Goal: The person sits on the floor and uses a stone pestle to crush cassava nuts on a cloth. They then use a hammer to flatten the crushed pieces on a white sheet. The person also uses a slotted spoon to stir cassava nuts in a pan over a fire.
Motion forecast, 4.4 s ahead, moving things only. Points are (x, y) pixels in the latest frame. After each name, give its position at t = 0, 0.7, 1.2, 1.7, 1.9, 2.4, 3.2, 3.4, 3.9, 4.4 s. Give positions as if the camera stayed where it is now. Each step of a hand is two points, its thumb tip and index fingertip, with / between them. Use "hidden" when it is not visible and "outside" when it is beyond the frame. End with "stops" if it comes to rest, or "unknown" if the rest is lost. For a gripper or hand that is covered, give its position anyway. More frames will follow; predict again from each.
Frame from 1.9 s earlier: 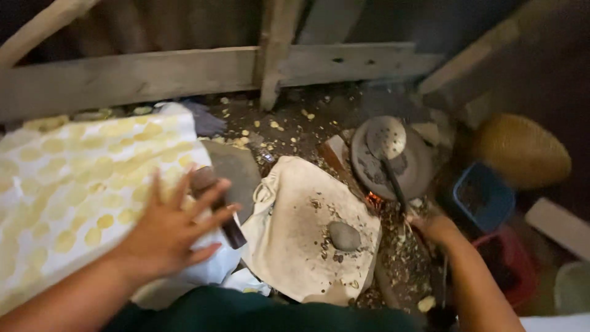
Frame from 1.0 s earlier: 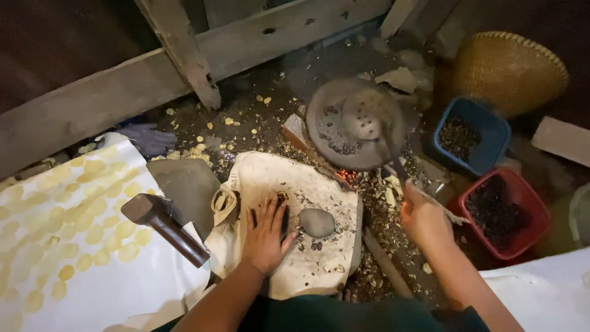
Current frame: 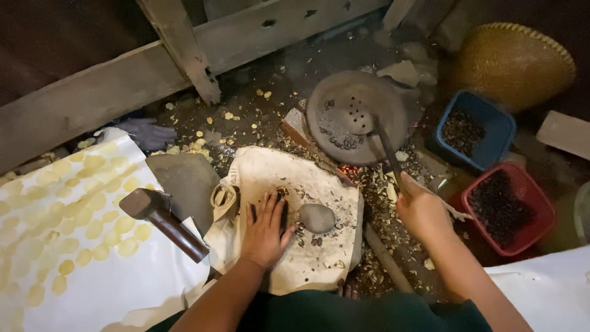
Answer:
metal slotted spoon: (373, 125) (365, 122) (353, 134) (351, 133) (350, 140) (359, 128) (359, 133) (357, 132) (332, 148) (366, 112)
left hand: (295, 229)/(284, 201) (295, 228)/(284, 201) (293, 228)/(290, 211) (293, 226)/(285, 203) (292, 226)/(286, 204) (293, 227)/(286, 202) (293, 227)/(285, 203) (292, 226)/(285, 203) (290, 226)/(269, 197) (280, 223)/(274, 211)
right hand: (402, 202)/(402, 180) (403, 194)/(407, 180) (405, 195)/(403, 180) (404, 193)/(401, 179) (406, 201)/(399, 186) (414, 183)/(410, 171) (413, 193)/(409, 179) (412, 194)/(409, 179) (413, 219)/(403, 195) (404, 185)/(410, 167)

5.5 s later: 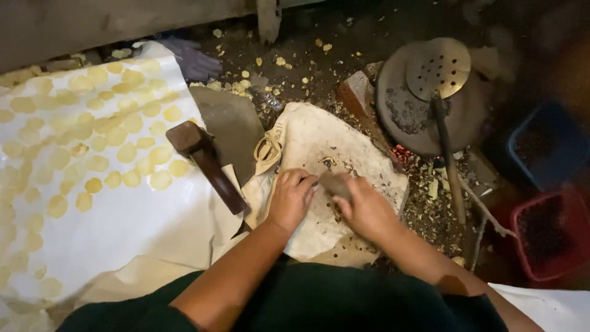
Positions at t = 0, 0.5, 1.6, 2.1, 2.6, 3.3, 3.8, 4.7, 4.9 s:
round grey stone pestle: (336, 185) (344, 188) (314, 179) (326, 170) (357, 178) (320, 178) (326, 174) (366, 185) (366, 185)
left hand: (313, 190)/(317, 180) (322, 190)/(320, 181) (299, 187)/(299, 180) (298, 183)/(299, 182) (315, 182)/(311, 180) (312, 193)/(307, 167) (321, 195)/(312, 170) (302, 191)/(303, 187) (294, 180)/(304, 177)
right hand: (334, 201)/(337, 176) (343, 202)/(348, 180) (319, 199)/(317, 174) (322, 182)/(333, 165) (352, 192)/(365, 174) (322, 195)/(322, 170) (324, 191)/(333, 171) (322, 190)/(324, 181) (323, 194)/(323, 183)

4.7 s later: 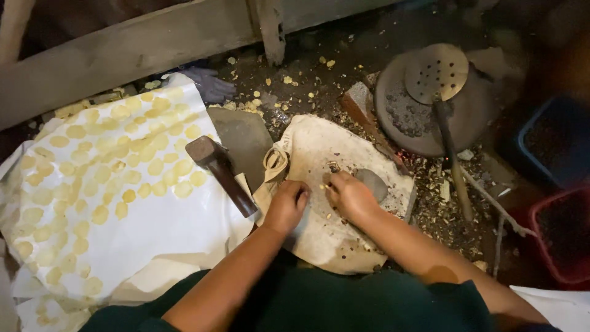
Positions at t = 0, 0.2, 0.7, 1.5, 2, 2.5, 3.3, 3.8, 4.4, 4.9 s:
hammer with dark handle: (221, 173) (221, 173) (221, 173) (221, 173) (199, 173) (172, 201) (150, 193) (130, 188) (144, 200) (127, 202)
white sheet with yellow chips: (127, 184) (127, 184) (127, 184) (78, 205) (81, 209) (67, 215) (46, 223) stops
left hand: (307, 194)/(308, 190) (300, 184)/(309, 181) (314, 192)/(314, 191) (172, 123)/(178, 115) (153, 205)/(155, 203) (129, 220)/(129, 212) (134, 237)/(126, 228) (136, 218)/(137, 211) (126, 246)/(127, 239) (111, 229)/(104, 216)
right hand: (326, 192)/(328, 183) (328, 196)/(328, 186) (391, 160)/(383, 139) (249, 183)/(249, 168) (192, 191)/(212, 179) (173, 218)/(187, 202) (150, 210)/(171, 198) (133, 207)/(157, 196) (153, 215)/(166, 192) (140, 216)/(158, 203)

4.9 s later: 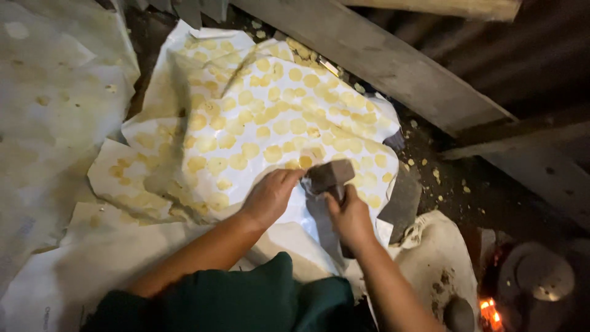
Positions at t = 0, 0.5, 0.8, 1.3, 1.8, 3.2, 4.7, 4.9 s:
metal slotted spoon: (535, 293) (535, 293) (535, 293) (535, 293) (535, 293) outside (546, 317) (549, 317)
hammer with dark handle: (334, 182) (315, 185) (333, 165) (325, 195) (362, 236) (379, 240) stops
white sheet with yellow chips: (288, 149) (288, 149) (288, 149) (288, 149) (295, 147) (334, 143) stops
left hand: (294, 184)/(303, 172) (279, 174)/(282, 157) (278, 177)/(283, 162) (274, 175)/(280, 158) (323, 166)/(323, 134) (358, 280)/(360, 257) (437, 326)/(445, 301) (436, 326)/(445, 300)
right hand: (327, 197)/(340, 198) (310, 203)/(327, 193) (320, 183)/(338, 184) (321, 212)/(336, 210) (353, 253)/(365, 254) outside outside outside

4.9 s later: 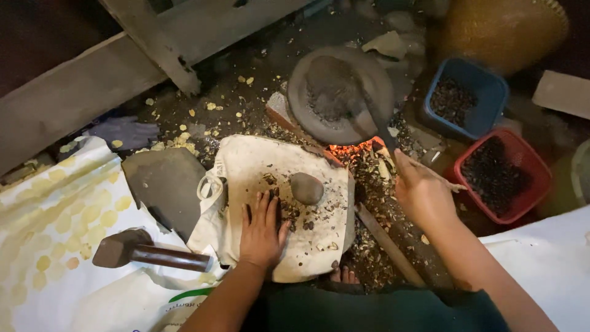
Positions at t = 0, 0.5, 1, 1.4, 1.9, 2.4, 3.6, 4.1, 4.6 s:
metal slotted spoon: (352, 103) (353, 98) (353, 98) (353, 98) (353, 98) (354, 92) (351, 95) (370, 89) (354, 100)
thin pale forked stick: (441, 178) (441, 178) (441, 178) (421, 157) (408, 164) (428, 180) hidden hidden hidden
left hand: (291, 223)/(276, 199) (290, 223)/(277, 199) (288, 221)/(278, 199) (289, 221)/(277, 198) (288, 222)/(276, 198) (264, 197)/(257, 176) (291, 224)/(290, 213) stops
right hand: (397, 184)/(396, 156) (389, 160)/(382, 159) (358, 172)/(351, 168) (398, 162)/(407, 155) (395, 162)/(399, 154) (374, 163)/(377, 154) (399, 147)/(386, 153) (397, 174)/(401, 148) (387, 168)/(387, 151)

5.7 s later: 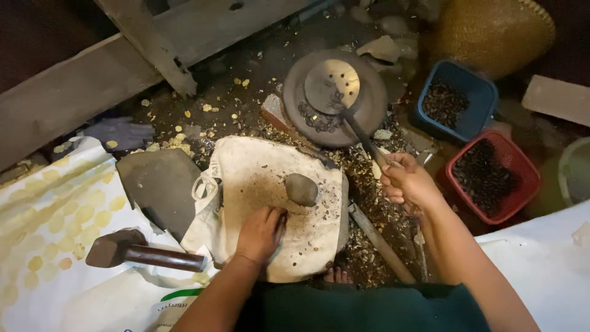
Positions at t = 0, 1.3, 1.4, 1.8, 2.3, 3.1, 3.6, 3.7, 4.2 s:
metal slotted spoon: (341, 107) (333, 112) (330, 112) (324, 114) (343, 106) (320, 114) (316, 98) (325, 99) (319, 102)
left hand: (284, 222)/(282, 210) (284, 222)/(281, 212) (284, 222)/(281, 211) (284, 222)/(281, 211) (285, 222)/(282, 209) (272, 204)/(252, 183) (270, 203)/(264, 193) (265, 203)/(260, 194) (274, 205)/(271, 202)
right hand: (382, 165)/(386, 156) (381, 170)/(381, 159) (382, 170)/(381, 159) (380, 169)/(380, 160) (376, 167)/(380, 158) (381, 182)/(379, 167) (380, 171)/(379, 153) (376, 163)/(375, 151) (296, 203)/(291, 179)

